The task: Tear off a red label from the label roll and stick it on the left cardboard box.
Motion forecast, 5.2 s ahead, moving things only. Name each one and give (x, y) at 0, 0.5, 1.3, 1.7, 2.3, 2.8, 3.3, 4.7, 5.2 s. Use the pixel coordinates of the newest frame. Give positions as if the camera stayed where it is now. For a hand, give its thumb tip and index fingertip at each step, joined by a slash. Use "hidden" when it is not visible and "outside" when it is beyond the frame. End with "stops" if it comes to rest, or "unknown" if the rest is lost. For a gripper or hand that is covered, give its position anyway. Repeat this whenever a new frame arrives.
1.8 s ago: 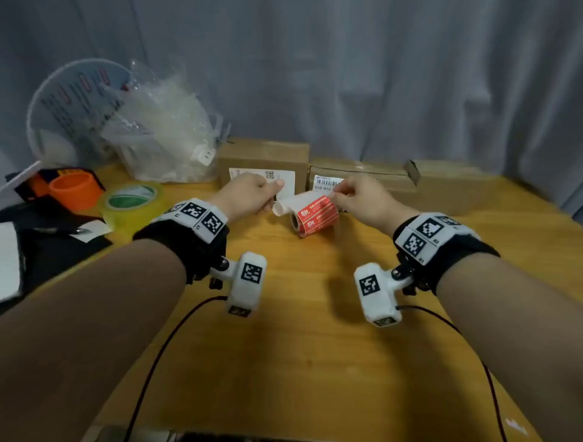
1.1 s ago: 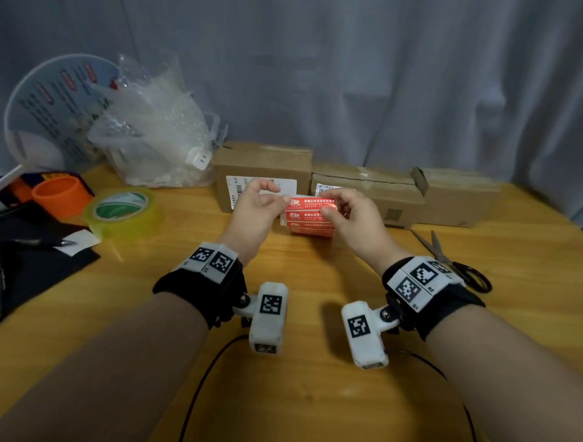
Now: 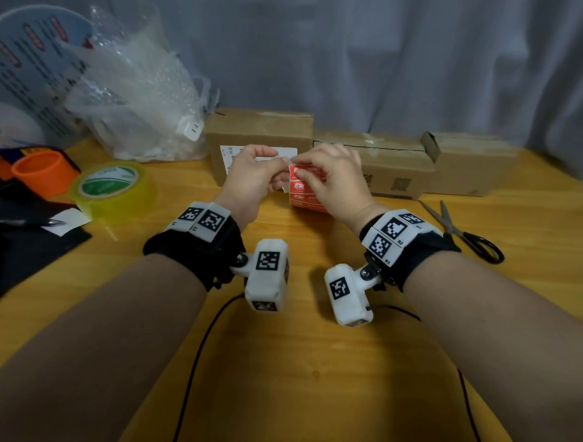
roll of red labels: (305, 195) (312, 197) (316, 204) (316, 201) (319, 197) (319, 195) (314, 207) (300, 155) (300, 155)
red label: (297, 172) (307, 177) (310, 178) (312, 179) (320, 175) (326, 166) (373, 150) (289, 84) (279, 61)
left hand: (288, 157)/(276, 151) (293, 164)/(278, 153) (297, 167)/(287, 162) (298, 167)/(286, 160) (291, 161)/(279, 156) (298, 163)/(282, 157) (293, 186)/(279, 180) (278, 70)/(276, 67) (247, 88)/(247, 84)
right hand: (297, 167)/(292, 157) (306, 170)/(302, 163) (302, 179)/(298, 172) (306, 175)/(306, 170) (319, 161)/(315, 163) (326, 151)/(324, 152) (388, 131)/(393, 127) (293, 106)/(294, 99) (291, 58)/(298, 56)

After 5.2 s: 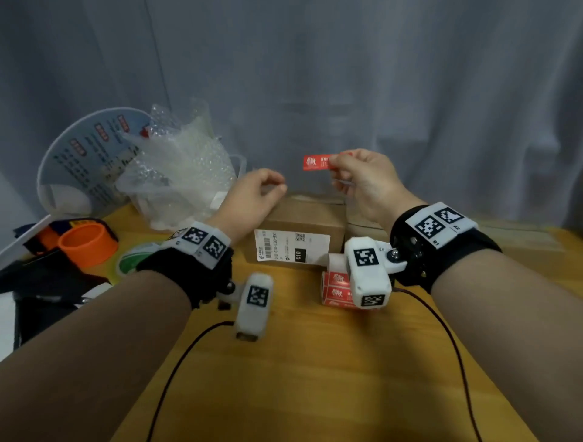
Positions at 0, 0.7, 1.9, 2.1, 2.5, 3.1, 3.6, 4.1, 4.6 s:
red label: (319, 162) (300, 199) (298, 208) (299, 205) (300, 206) (300, 210) stops
left hand: (286, 182)/(285, 176) (287, 207)/(292, 194) (298, 211)/(298, 205) (299, 216)/(298, 215) (302, 222)/(301, 213) (304, 230)/(300, 208) (300, 232)/(295, 202) (298, 232)/(282, 201) (295, 229)/(285, 201)
right hand: (330, 159)/(337, 159) (295, 194)/(299, 192) (293, 198)/(297, 199) (296, 196)/(299, 200) (296, 195)/(298, 199) (298, 196)/(305, 187) (304, 212)/(297, 197) (305, 231)/(290, 216) (289, 238)/(295, 193)

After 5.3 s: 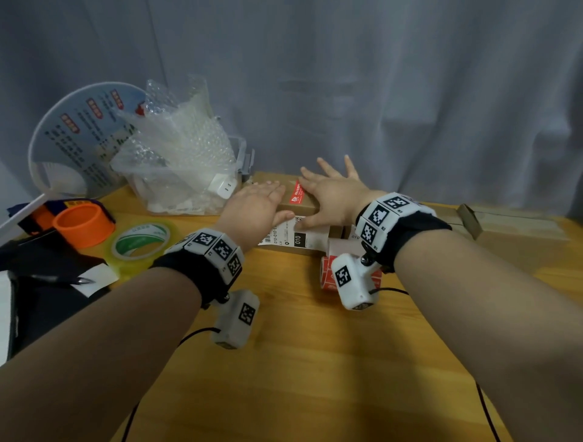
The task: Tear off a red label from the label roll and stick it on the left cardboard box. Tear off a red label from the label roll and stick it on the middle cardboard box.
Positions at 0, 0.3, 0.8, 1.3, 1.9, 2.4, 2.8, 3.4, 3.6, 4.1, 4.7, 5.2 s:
roll of red labels: (332, 272) (332, 272) (332, 272) (332, 272) (359, 292) (365, 281) (353, 285) (350, 280) (349, 279) (350, 280) (352, 269) (357, 274)
red label: hidden hidden hidden hidden (355, 266) (364, 251) (352, 247) (348, 250) (347, 247) (356, 240) (368, 232) (422, 209)
left hand: (295, 211)/(284, 182) (294, 211)/(284, 183) (289, 209)/(285, 186) (295, 204)/(285, 176) (337, 254)/(322, 261) (347, 257)/(344, 251) (346, 255)/(344, 253) (341, 246)/(340, 242) (343, 241)/(343, 240) (351, 252)/(350, 250) (329, 242)/(329, 252) (327, 232)/(317, 229)
right hand: (295, 225)/(296, 175) (301, 216)/(286, 203) (291, 222)/(294, 181) (353, 191)/(331, 180) (386, 256)/(398, 272) (391, 250)/(396, 246) (354, 255)/(356, 248) (349, 250)/(350, 244) (348, 246)/(350, 241) (352, 245)/(350, 244) (382, 226)/(382, 231) (441, 203)/(442, 208)

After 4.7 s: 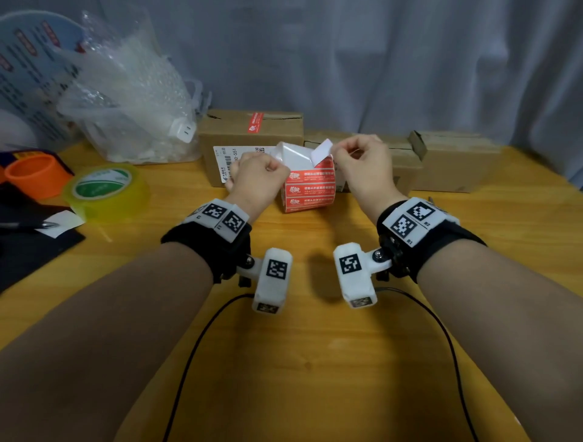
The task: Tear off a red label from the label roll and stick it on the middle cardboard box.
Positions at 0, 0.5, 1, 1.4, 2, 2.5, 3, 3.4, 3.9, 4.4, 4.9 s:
red label: (321, 153) (365, 120) (353, 138) (370, 126) (381, 112) (374, 130) (370, 139) (366, 142) (364, 144) stops
left hand: (287, 167)/(287, 177) (283, 155)/(275, 155) (344, 135)/(341, 156) (363, 126)/(361, 136) (361, 122)/(359, 122) (364, 180)/(353, 141) (362, 180)/(353, 140) (364, 177)/(355, 138) (360, 180)/(364, 156) (359, 178)/(361, 156) (365, 172)/(359, 148)
right hand: (333, 146)/(333, 150) (380, 113)/(381, 116) (355, 141)/(355, 141) (377, 132)/(380, 137) (378, 106)/(384, 118) (368, 141)/(375, 135) (364, 145)/(369, 140) (362, 149)/(366, 144) (357, 151)/(362, 146) (354, 148)/(363, 151) (359, 141)/(364, 143)

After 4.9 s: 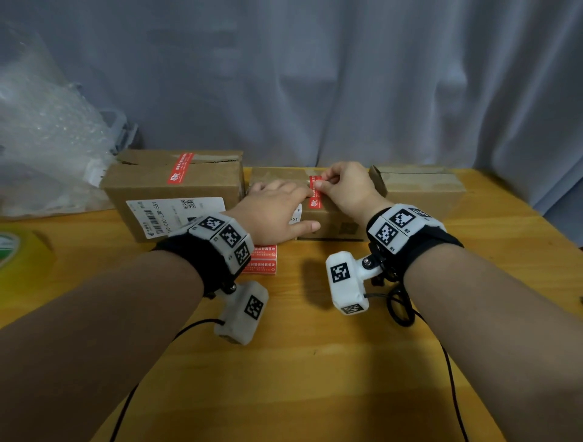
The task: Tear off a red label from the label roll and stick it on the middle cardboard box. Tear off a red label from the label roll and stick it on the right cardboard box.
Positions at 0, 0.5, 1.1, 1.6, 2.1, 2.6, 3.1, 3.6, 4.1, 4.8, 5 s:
roll of red labels: (261, 260) (261, 260) (261, 260) (261, 260) (261, 260) (261, 260) (246, 262) (258, 254) (258, 252) (255, 262) (256, 261)
left hand: (319, 223)/(313, 190) (316, 228)/(316, 190) (308, 219)/(305, 186) (305, 219)/(303, 180) (304, 219)/(303, 182) (284, 199)/(286, 185) (229, 229)/(210, 245) (245, 229)/(238, 220) (236, 210)/(238, 218) (246, 213)/(229, 204) (247, 208)/(228, 201)
right hand: (313, 181)/(318, 183) (309, 178)/(322, 177) (312, 195)/(311, 181) (305, 228)/(310, 180) (311, 214)/(307, 201) (329, 204)/(322, 191) (277, 238)/(295, 268) (291, 225)/(293, 220) (290, 211)/(284, 209) (256, 221)/(252, 214) (257, 222)/(253, 212)

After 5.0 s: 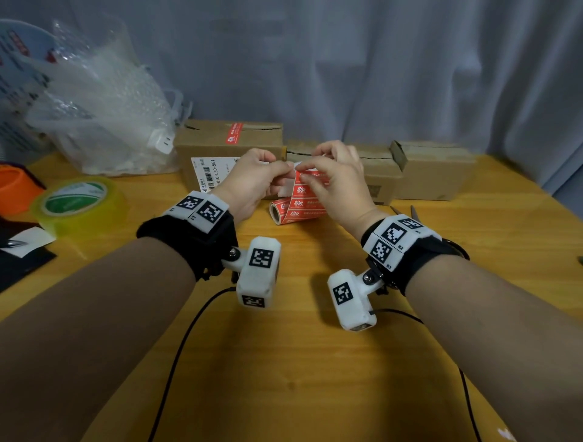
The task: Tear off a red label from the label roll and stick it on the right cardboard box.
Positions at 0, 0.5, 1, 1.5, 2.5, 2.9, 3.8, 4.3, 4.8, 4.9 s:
red label: (308, 176) (309, 182) (306, 183) (306, 184) (350, 158) (343, 170) (430, 125) (459, 129) (452, 156) (450, 157)
left hand: (292, 162)/(276, 157) (294, 176)/(280, 169) (295, 180)/(285, 176) (294, 183)/(290, 179) (279, 150)/(272, 146) (336, 158)/(324, 149) (411, 134)/(405, 129) (431, 171)/(423, 143) (429, 183)/(436, 156) (428, 184)/(438, 156)
right hand: (301, 172)/(297, 165) (303, 179)/(297, 171) (302, 180)/(298, 174) (302, 182)/(297, 174) (356, 155)/(360, 138) (328, 176)/(324, 153) (438, 127)/(442, 128) (460, 117)/(467, 128) (444, 153)/(455, 152) (444, 155)/(453, 151)

